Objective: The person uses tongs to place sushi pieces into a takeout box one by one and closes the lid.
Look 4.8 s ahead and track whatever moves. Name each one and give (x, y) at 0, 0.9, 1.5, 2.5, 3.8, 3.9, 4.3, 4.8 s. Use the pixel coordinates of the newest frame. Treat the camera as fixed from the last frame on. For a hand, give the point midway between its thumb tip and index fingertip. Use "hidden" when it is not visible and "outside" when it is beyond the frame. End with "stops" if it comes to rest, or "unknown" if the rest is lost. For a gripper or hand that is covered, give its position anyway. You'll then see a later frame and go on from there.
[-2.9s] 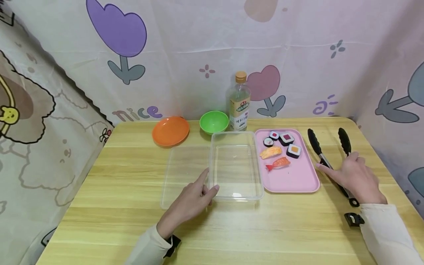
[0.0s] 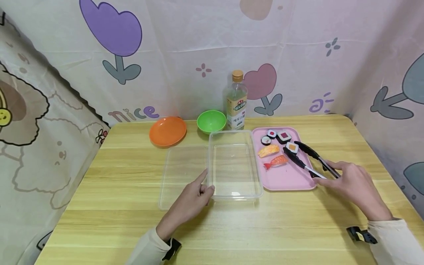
black-tipped metal tongs: (321, 169) (323, 159) (299, 151) (251, 152) (255, 152) (261, 151) (287, 155) (312, 171)
square sushi roll with orange center: (291, 149) (290, 135) (261, 130) (222, 146) (220, 153) stops
right hand: (318, 172) (320, 161) (294, 153) (247, 157) (254, 160) (259, 160) (285, 160) (310, 174)

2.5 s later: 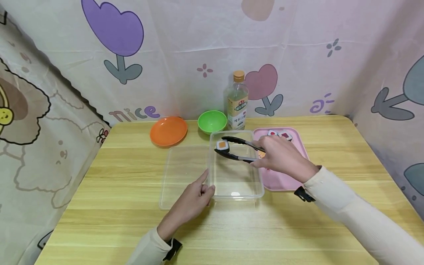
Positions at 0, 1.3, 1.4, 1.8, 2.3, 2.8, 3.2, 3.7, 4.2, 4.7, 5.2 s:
black-tipped metal tongs: (252, 152) (256, 152) (262, 151) (288, 156) (313, 171) (314, 175) (315, 178) (316, 180) (316, 180) (317, 180) (320, 169)
red shrimp nigiri: (279, 163) (279, 163) (279, 163) (279, 163) (279, 163) (279, 163) (279, 163) (278, 162) (283, 163) (284, 163) (283, 151)
right hand: (248, 157) (255, 161) (260, 160) (286, 160) (311, 175) (313, 179) (313, 182) (313, 185) (312, 185) (313, 184) (318, 174)

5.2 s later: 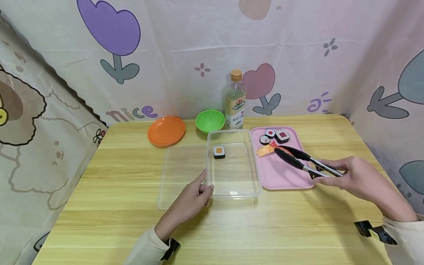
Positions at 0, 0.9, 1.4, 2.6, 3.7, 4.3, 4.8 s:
black-tipped metal tongs: (317, 168) (280, 151) (254, 156) (248, 159) (291, 148) (299, 155) (301, 156)
red shrimp nigiri: (282, 149) (246, 139) (227, 152) (225, 163) stops
right hand: (316, 172) (278, 156) (254, 160) (246, 164) (291, 151) (300, 158) (302, 161)

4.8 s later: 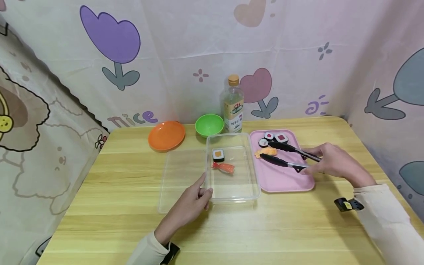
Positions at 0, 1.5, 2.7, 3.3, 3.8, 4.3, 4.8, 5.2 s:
black-tipped metal tongs: (299, 158) (299, 157) (269, 158) (254, 170) (253, 173) (254, 173) (254, 172) (261, 163)
orange salmon nigiri: (266, 152) (265, 145) (234, 152) (222, 171) (223, 174) (224, 176) stops
right hand: (300, 163) (298, 161) (272, 162) (254, 174) (254, 177) (255, 178) (254, 176) (262, 168)

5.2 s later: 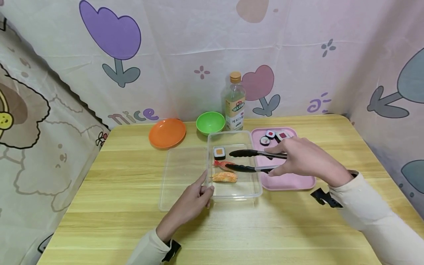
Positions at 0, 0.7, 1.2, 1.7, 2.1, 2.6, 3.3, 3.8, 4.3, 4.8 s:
black-tipped metal tongs: (263, 161) (291, 149) (305, 146) (309, 149) (308, 152) (309, 152) (309, 149) (300, 152) (272, 165) (260, 177)
square sushi roll with dark red center: (282, 136) (282, 136) (282, 136) (282, 136) (283, 137) (283, 137) (280, 134) (263, 137) (235, 159) (223, 178)
right hand: (264, 166) (293, 152) (304, 149) (308, 151) (308, 155) (308, 155) (309, 151) (297, 155) (274, 170) (259, 181)

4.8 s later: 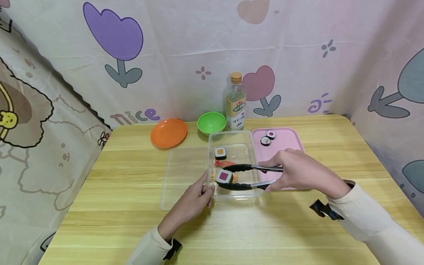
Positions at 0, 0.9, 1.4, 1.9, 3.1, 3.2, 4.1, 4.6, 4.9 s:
black-tipped metal tongs: (260, 177) (254, 173) (269, 161) (284, 151) (300, 145) (301, 145) (300, 145) (301, 144) (303, 140)
square sushi roll with dark red center: (224, 177) (223, 188) stops
right hand: (260, 181) (256, 177) (271, 166) (284, 155) (299, 147) (299, 147) (298, 149) (300, 146) (301, 143)

